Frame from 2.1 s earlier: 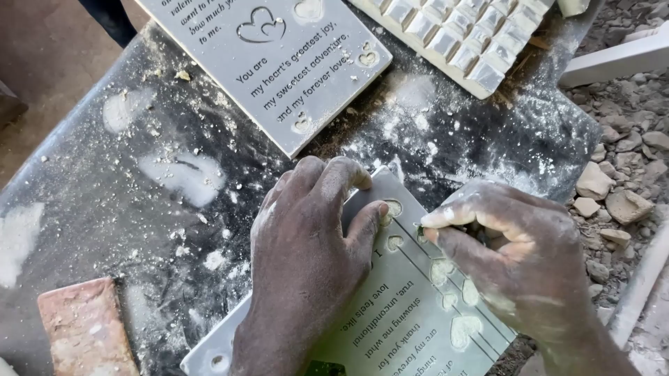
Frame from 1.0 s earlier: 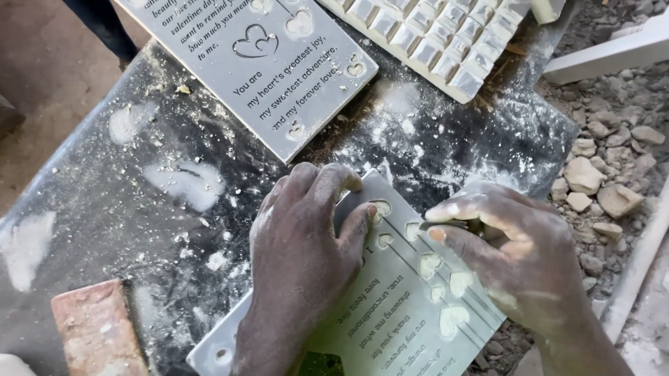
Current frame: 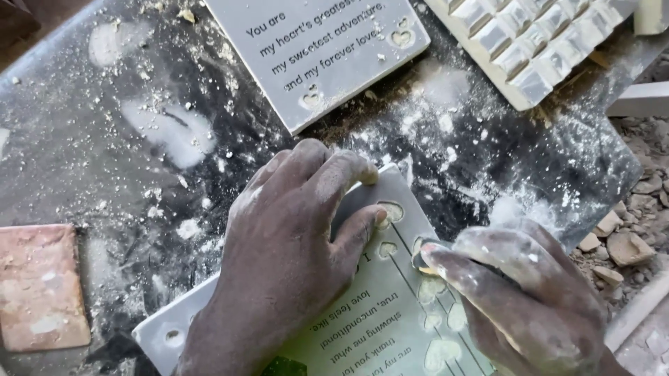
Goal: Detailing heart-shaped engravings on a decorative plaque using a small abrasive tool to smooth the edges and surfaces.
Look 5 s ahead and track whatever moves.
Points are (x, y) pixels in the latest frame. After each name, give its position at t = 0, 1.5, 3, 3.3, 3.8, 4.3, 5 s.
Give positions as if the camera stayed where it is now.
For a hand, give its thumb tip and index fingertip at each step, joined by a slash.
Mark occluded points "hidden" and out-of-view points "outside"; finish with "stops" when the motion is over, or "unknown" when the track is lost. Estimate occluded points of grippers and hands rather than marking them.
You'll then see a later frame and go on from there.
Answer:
small dark piece of sandpaper: (423, 257) (416, 246) (429, 233) (428, 236) (364, 226) (379, 254) (384, 248)
left hand: (381, 217)/(368, 180) (420, 277)/(412, 233) (421, 248)/(416, 257) (428, 253)/(419, 268) (376, 244)/(359, 232) (391, 264)/(377, 242) (392, 262)/(395, 262)
right hand: (431, 265)/(434, 254) (479, 282)/(479, 222) (497, 255)/(491, 231) (501, 251)/(494, 229) (501, 251)/(491, 234) (495, 259)/(477, 227) (483, 261)/(466, 229)

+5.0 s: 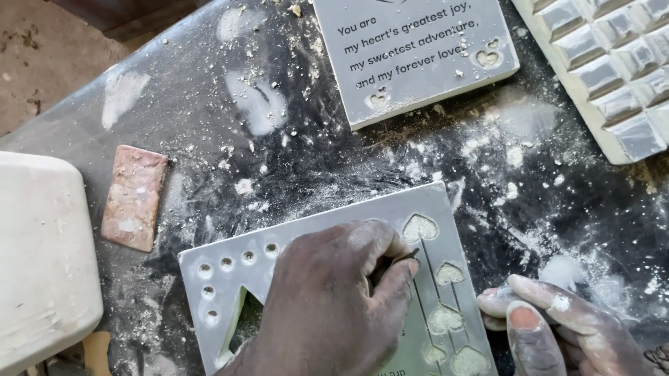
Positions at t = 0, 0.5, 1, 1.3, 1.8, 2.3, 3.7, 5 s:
left hand: (406, 272)/(409, 273) (409, 263)/(401, 281) (401, 282)/(418, 303) (402, 277)/(417, 299) (409, 284)/(421, 306) (424, 273)/(426, 269) (407, 272)/(424, 267) (398, 265)/(414, 273)
right hand: (516, 316)/(508, 277) (473, 314)/(472, 278) (462, 310)/(461, 286) (466, 325)/(460, 299) (472, 325)/(462, 300) (476, 321)/(465, 301) (493, 299)/(481, 264) (494, 285)/(487, 263)

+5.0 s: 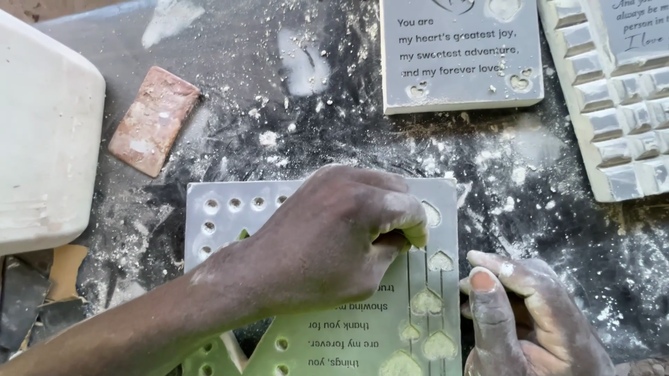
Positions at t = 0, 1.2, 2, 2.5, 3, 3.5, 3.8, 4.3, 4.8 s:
small dark piece of sandpaper: (402, 239) (470, 235) (436, 255) (413, 244) (413, 246) (433, 224) (440, 199) (424, 221) (439, 214)
left hand: (398, 241)/(411, 249) (415, 300)/(443, 240) (378, 201)/(378, 187) (378, 192)/(376, 188) (381, 196)/(383, 185) (394, 212)/(388, 182) stops
right hand: (481, 274)/(476, 257) (447, 278)/(460, 236) (436, 276)/(451, 249) (425, 263)/(430, 252) (425, 266)/(432, 246) (432, 240)/(439, 233) (441, 208)/(451, 213) (429, 234)/(432, 240) (456, 240)/(468, 227)

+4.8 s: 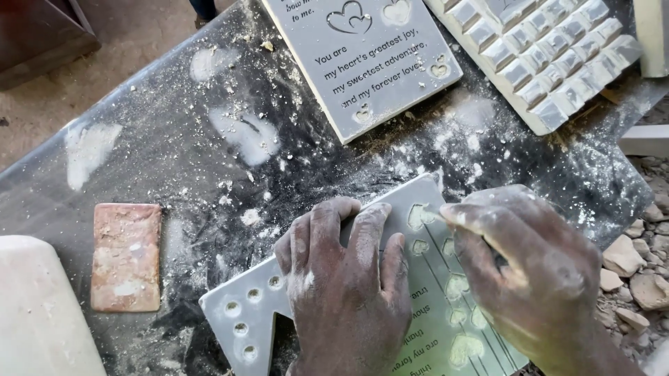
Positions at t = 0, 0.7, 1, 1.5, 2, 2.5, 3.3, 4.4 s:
small dark piece of sandpaper: (433, 213) (421, 220) (441, 219) (430, 202) (426, 202) stops
right hand: (457, 227)/(462, 214) (440, 226)/(443, 222) (457, 217)/(465, 224) (446, 198)/(421, 211) (438, 212)/(423, 192) (440, 212)/(435, 205) (438, 218)/(430, 199) (432, 217)/(436, 214)

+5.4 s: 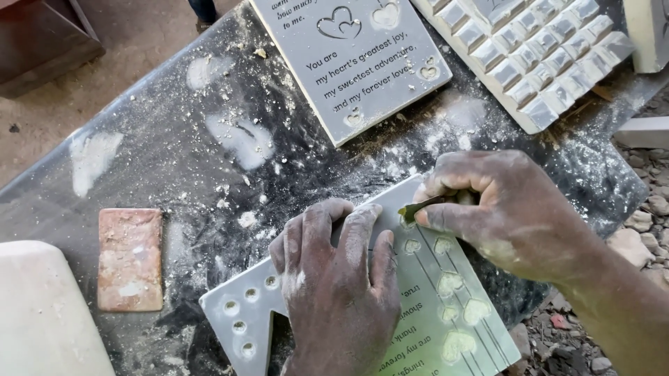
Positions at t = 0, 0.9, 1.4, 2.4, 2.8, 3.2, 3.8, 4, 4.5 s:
small dark piece of sandpaper: (417, 210) (408, 206) (408, 206) (410, 198) (412, 206) (415, 213) (413, 232) (414, 237) (413, 225)
left hand: (389, 234)/(370, 213) (342, 220)/(332, 197) (327, 213)/(319, 196) (325, 215)/(318, 200) (322, 215)/(316, 199) (323, 215)/(318, 199) (323, 217)/(319, 204) stops
right hand: (418, 219)/(418, 207) (421, 215)/(412, 204) (418, 212)/(413, 207) (417, 201)/(416, 205) (420, 214)/(418, 211) (420, 208)/(420, 202) (420, 243)/(409, 232) (421, 239)/(409, 236) (416, 232)/(406, 218)

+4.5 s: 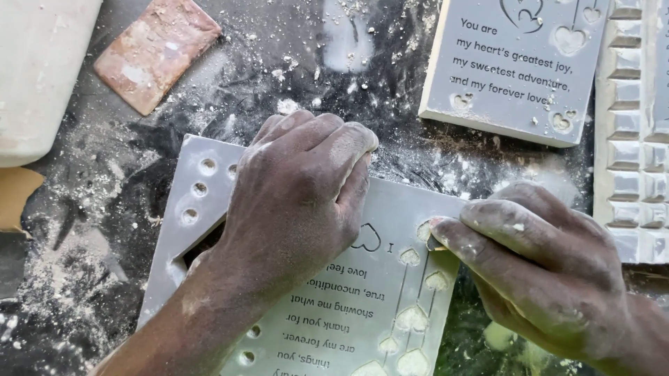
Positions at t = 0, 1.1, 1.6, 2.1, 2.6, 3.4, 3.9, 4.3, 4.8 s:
small dark piece of sandpaper: (437, 238) (442, 251) (412, 250) (413, 225) (423, 215) (432, 224) (452, 234) (456, 241) (471, 246)
left hand: (363, 160)/(367, 145) (367, 169)/(365, 154) (431, 284)/(431, 256) (399, 244)/(412, 221) (418, 239)/(413, 218) (423, 242)/(438, 253) (439, 255)/(455, 264) (452, 251)/(467, 241) (448, 214)/(454, 252)
right hand: (431, 248)/(440, 225) (442, 260)/(450, 250) (396, 342)/(439, 264) (458, 325)/(467, 296) (475, 318)/(476, 295) (451, 329)/(521, 344) (452, 336)/(477, 313) (446, 337)/(531, 367) (458, 348)/(476, 324)

